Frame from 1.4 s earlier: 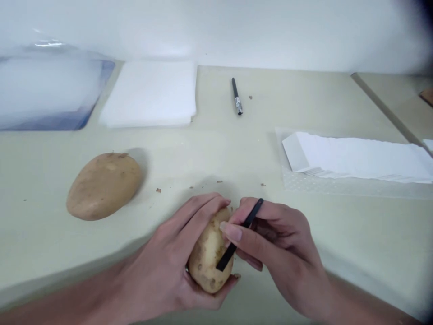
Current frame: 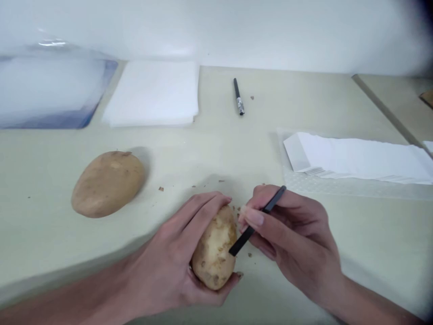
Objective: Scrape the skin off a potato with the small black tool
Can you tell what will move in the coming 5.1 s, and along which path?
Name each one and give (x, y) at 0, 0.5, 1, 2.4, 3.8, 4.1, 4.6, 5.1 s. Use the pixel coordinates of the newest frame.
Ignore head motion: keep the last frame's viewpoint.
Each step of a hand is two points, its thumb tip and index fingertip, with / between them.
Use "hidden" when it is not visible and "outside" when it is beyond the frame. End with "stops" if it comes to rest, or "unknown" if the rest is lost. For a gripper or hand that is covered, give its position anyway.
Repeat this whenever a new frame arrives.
small flat black scraping tool: (258, 220) (247, 218) (247, 215) (243, 225) (246, 228) (247, 230) stops
right hand: (246, 215)/(251, 225) (236, 211)/(237, 220) (239, 208)/(237, 214) (233, 219)/(237, 231) (235, 222)/(240, 231) (235, 221)/(240, 233) (234, 219)/(240, 233) (231, 222)/(239, 234)

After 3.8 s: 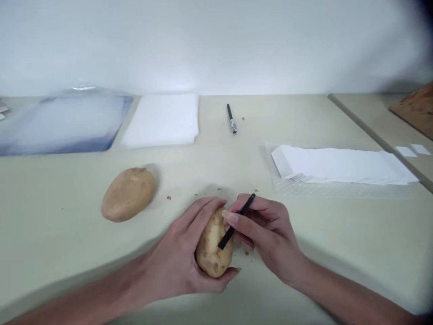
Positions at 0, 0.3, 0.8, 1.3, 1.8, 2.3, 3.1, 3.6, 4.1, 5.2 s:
small flat black scraping tool: (237, 221) (238, 223) (237, 224) (235, 223) (235, 223) (236, 221) (235, 224) (236, 219) (250, 201) (246, 204)
left hand: (230, 265)/(229, 203) (229, 265)/(231, 205) (226, 261)/(228, 203) (227, 259)/(227, 203) (228, 260)/(228, 203) (228, 262)/(229, 204) (228, 260)/(226, 204) (230, 262)/(229, 204) (219, 267)/(229, 241) (208, 257)/(214, 264)
right hand: (228, 217)/(233, 225) (228, 215)/(233, 227) (227, 214)/(233, 226) (224, 215)/(231, 227) (225, 217)/(232, 227) (228, 213)/(232, 223) (225, 217)/(231, 229) (231, 207)/(235, 215) (247, 190)/(246, 194) (242, 195)/(240, 203)

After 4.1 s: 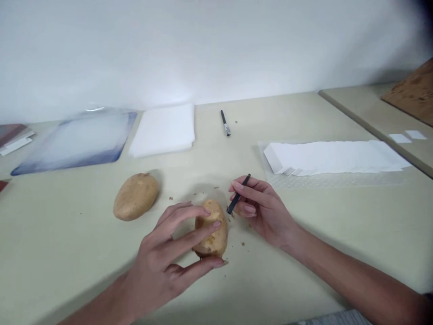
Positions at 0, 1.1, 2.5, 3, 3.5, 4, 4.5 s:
small flat black scraping tool: (239, 194) (236, 196) (230, 190) (233, 196) (234, 199) (235, 205) (230, 205)
left hand: (216, 254)/(221, 229) (204, 244)/(209, 250) (172, 226)/(165, 229) (210, 284)/(212, 197) (240, 270)/(224, 199) (241, 274)/(229, 200) (240, 275)/(228, 197)
right hand: (235, 184)/(236, 189) (231, 189)/(231, 196) (219, 187)/(224, 191) (226, 193)/(230, 195) (227, 195)/(226, 203) (230, 192)/(232, 211) (223, 196)/(225, 214)

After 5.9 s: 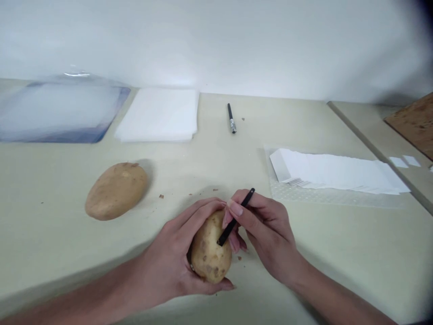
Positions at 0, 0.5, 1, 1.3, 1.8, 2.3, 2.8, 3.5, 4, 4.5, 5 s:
small flat black scraping tool: (236, 217) (236, 219) (234, 223) (234, 224) (232, 227) (232, 229) (230, 231) (231, 232) (230, 234) (248, 259) (256, 212)
left hand: (231, 286)/(228, 204) (231, 287)/(228, 205) (229, 281)/(228, 206) (231, 284)/(228, 204) (230, 280)/(229, 206) (229, 275)/(229, 207) (230, 278)/(228, 205) (227, 275)/(226, 205) (223, 274)/(226, 206) (227, 278)/(228, 207) (236, 294)/(228, 207)
right hand: (231, 204)/(229, 225) (230, 205)/(230, 226) (229, 210)/(227, 233) (227, 211)/(228, 233) (225, 219)/(224, 239) (224, 221)/(226, 243) (222, 223)/(223, 243) (222, 226)/(223, 246) (222, 229)/(221, 249) (231, 261)/(226, 292) (252, 199)/(248, 219)

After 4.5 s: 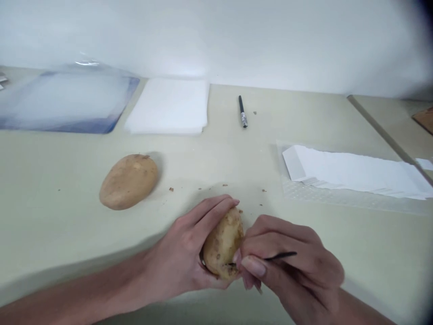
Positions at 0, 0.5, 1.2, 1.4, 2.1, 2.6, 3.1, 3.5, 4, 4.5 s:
small flat black scraping tool: (265, 259) (273, 210) (254, 210) (250, 213) (247, 217) (266, 206) (257, 231) (257, 238) (261, 239) (265, 218)
piece of potato peel: hidden hidden hidden hidden (225, 277) (212, 311) stops
left hand: (236, 273)/(240, 203) (245, 290)/(240, 203) (209, 273)/(223, 270) (217, 267)/(228, 274) (222, 313)/(237, 314) (230, 302)/(228, 199) (231, 270)/(241, 197) (228, 262)/(240, 188) (231, 262)/(243, 184) (224, 265)/(245, 216)
right hand: (246, 259)/(242, 290) (268, 197)/(264, 217) (252, 191)/(249, 213) (249, 193)/(245, 216) (248, 196)/(242, 218) (264, 193)/(261, 208) (249, 223)/(249, 240) (249, 234)/(245, 254) (254, 234)/(250, 254) (260, 208)/(257, 228)

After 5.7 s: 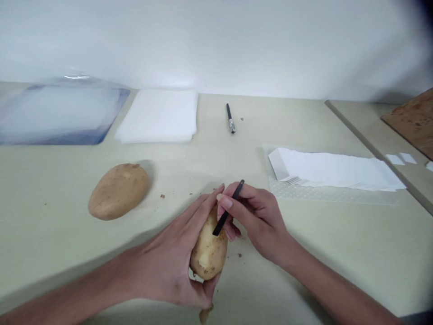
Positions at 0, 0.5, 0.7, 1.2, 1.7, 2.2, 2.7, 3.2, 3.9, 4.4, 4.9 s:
small flat black scraping tool: (229, 208) (229, 212) (230, 213) (230, 217) (232, 217) (233, 220) (234, 221) (234, 219) (234, 218) (232, 219) (227, 233)
right hand: (221, 198)/(223, 216) (221, 203)/(224, 220) (223, 203)/(225, 223) (224, 206)/(224, 223) (225, 203)/(227, 226) (228, 205)/(229, 228) (228, 210)/(226, 233) (230, 205)/(229, 227) (225, 209)/(227, 223) (226, 207)/(230, 224) (220, 224)/(227, 238)

